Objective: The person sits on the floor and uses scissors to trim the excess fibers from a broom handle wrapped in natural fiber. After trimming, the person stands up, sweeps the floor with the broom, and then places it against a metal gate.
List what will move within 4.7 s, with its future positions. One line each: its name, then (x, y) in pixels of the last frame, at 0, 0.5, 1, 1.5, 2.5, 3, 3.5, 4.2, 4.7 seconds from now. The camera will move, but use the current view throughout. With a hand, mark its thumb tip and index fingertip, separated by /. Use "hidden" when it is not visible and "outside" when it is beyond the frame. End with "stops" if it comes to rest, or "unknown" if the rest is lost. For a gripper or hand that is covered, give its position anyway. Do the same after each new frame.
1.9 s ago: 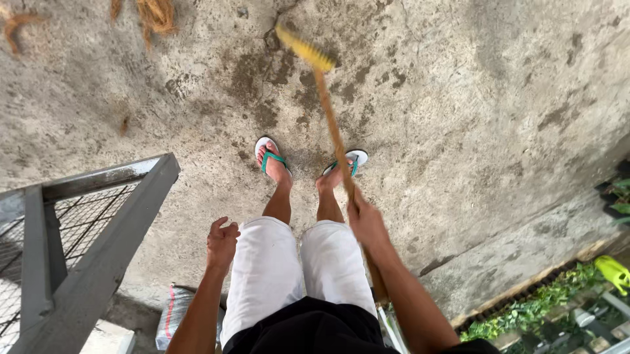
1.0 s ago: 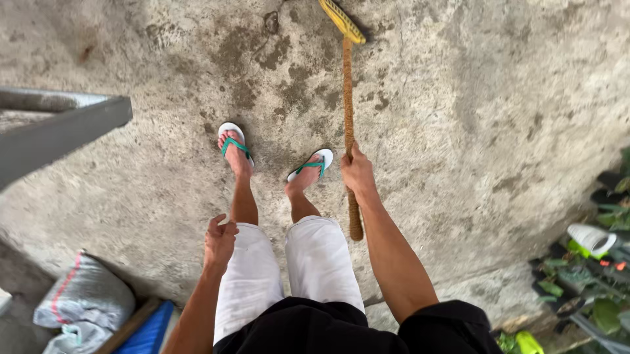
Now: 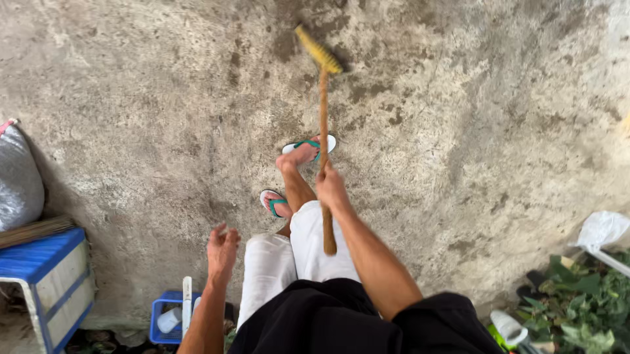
yellow broom with fiber-wrapped handle: (324, 133) (308, 85) (255, 162) (267, 133) (80, 317) (187, 238) (255, 195) (408, 178) (523, 226)
left hand: (235, 228)/(229, 222) (243, 252)/(235, 249) (261, 265)/(255, 263) (251, 274)/(249, 273) (202, 299)/(214, 283) (158, 227)/(168, 220) (208, 171)/(229, 164) (439, 260)/(471, 227) (558, 265)/(583, 250)
right hand: (317, 166)/(321, 157) (314, 121)/(314, 113) (277, 185)/(277, 180) (273, 156)/(272, 151) (136, 304)/(136, 300) (252, 237)/(242, 245) (319, 216)/(312, 203) (418, 185)/(419, 174) (482, 211)/(531, 195)

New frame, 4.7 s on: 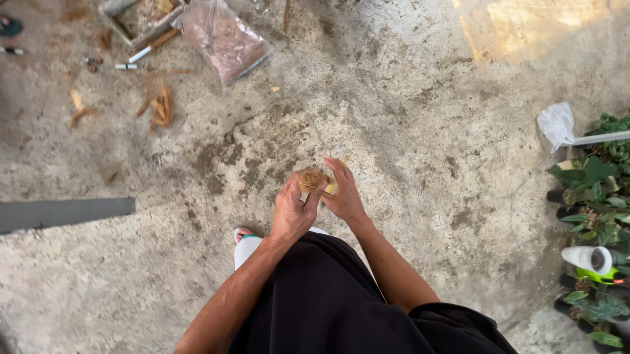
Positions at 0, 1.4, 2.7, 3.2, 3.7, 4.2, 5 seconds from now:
yellow broom with fiber-wrapped handle: (315, 182) (359, 169) (354, 176) (344, 179) (302, 213) (238, 195) outside
left hand: (320, 187)/(318, 171) (242, 125)/(240, 128) (195, 134)/(206, 127) (191, 148)/(197, 147) (177, 219)/(173, 224) (173, 301)/(151, 320) outside
right hand: (316, 191)/(324, 163) (407, 197)/(405, 200) (463, 200)/(454, 189) (455, 193)/(440, 180) (376, 189)/(368, 193) (263, 156)/(260, 157) (5, 130)/outside

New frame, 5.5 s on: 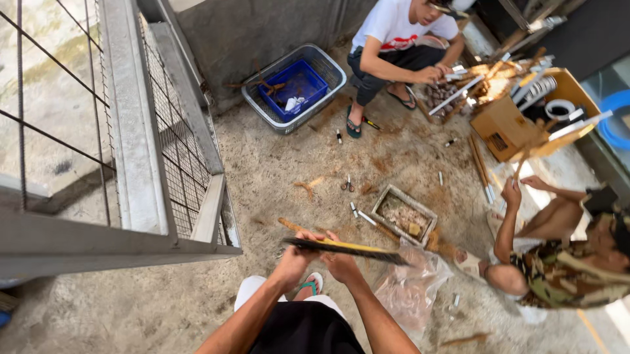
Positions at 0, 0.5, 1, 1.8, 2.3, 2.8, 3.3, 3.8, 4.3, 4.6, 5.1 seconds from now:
yellow broom with fiber-wrapped handle: (317, 242) (270, 173) (284, 152) (333, 183) (270, 161) (227, 132) (194, 130) (197, 146) (199, 139) (196, 138) (202, 151)
left hand: (320, 254)/(315, 244) (257, 142)/(256, 135) (250, 111)/(255, 107) (336, 134)/(328, 128) (315, 83)/(314, 72) (236, 54)/(232, 48) (183, 44)/(176, 45) (182, 80)/(175, 78) (183, 68)/(176, 72) (180, 67)/(176, 74) (215, 104)/(198, 109)
right hand: (318, 251)/(325, 232) (339, 212)/(341, 211) (324, 165)/(335, 153) (358, 160)/(360, 159) (285, 119)/(283, 113) (259, 143)/(252, 139) (303, 97)/(302, 100) (296, 101)/(297, 105) (300, 101)/(302, 106) (303, 102)/(304, 106) (292, 44)/(290, 45)

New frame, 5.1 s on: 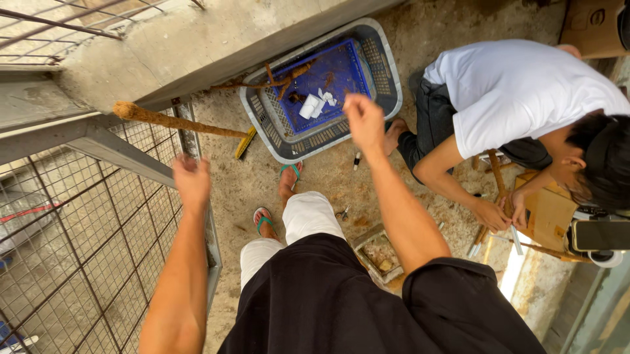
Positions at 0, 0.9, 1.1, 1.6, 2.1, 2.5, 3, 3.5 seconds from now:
metal scissors: hidden (338, 110) (298, 188) outside outside outside outside outside
left hand: (205, 157)/(184, 152) (229, 252)/(228, 242) (244, 252)/(247, 229) outside outside outside outside outside/(91, 351)
right hand: (348, 104)/(346, 100) (348, 126)/(342, 130) (322, 215)/(312, 223) outside outside outside outside outside

